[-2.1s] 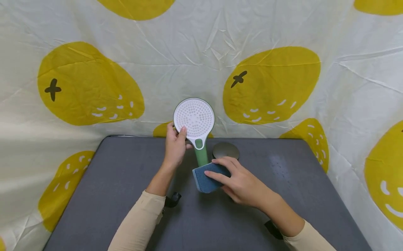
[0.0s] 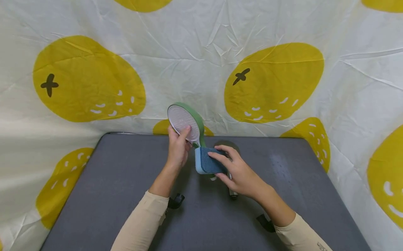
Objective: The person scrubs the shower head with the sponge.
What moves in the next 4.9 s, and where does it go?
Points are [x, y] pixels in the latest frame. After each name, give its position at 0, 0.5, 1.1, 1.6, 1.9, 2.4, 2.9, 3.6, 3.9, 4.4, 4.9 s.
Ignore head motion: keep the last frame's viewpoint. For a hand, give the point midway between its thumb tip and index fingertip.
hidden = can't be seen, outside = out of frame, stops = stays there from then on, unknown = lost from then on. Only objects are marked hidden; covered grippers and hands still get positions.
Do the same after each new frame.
green shower head: [192, 132] [193, 132] [185, 137] [192, 139] [196, 137] [202, 136] [198, 135] [201, 135] [201, 135] [195, 131] [193, 128]
blue sponge: [210, 161] [208, 166] [217, 166] [220, 162] [222, 157] [217, 137] [210, 168] [211, 152] [216, 138] [213, 160] [215, 165]
left hand: [187, 122] [191, 124] [192, 125] [193, 128] [199, 129] [200, 129] [198, 127] [198, 127] [195, 127] [186, 124] [184, 120]
right hand: [216, 166] [215, 171] [224, 171] [227, 167] [228, 161] [223, 141] [218, 172] [219, 156] [223, 142] [222, 163] [223, 167]

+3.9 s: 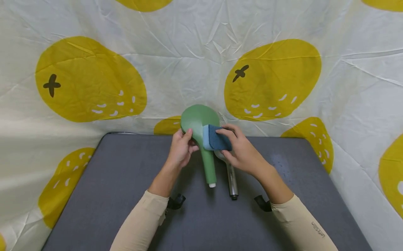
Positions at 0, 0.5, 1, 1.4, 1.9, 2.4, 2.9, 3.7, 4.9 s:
green shower head: [201, 135] [196, 131] [193, 128] [197, 129] [197, 131] [194, 131] [189, 136] [189, 155] [192, 159]
blue sponge: [217, 138] [214, 159] [216, 165] [214, 143] [209, 163] [216, 178] [245, 151] [267, 151] [267, 155]
left hand: [196, 127] [187, 124] [185, 120] [192, 121] [193, 122] [187, 121] [182, 130] [183, 147] [186, 150]
right hand: [223, 142] [223, 162] [224, 166] [221, 146] [217, 166] [225, 182] [251, 156] [274, 152] [274, 157]

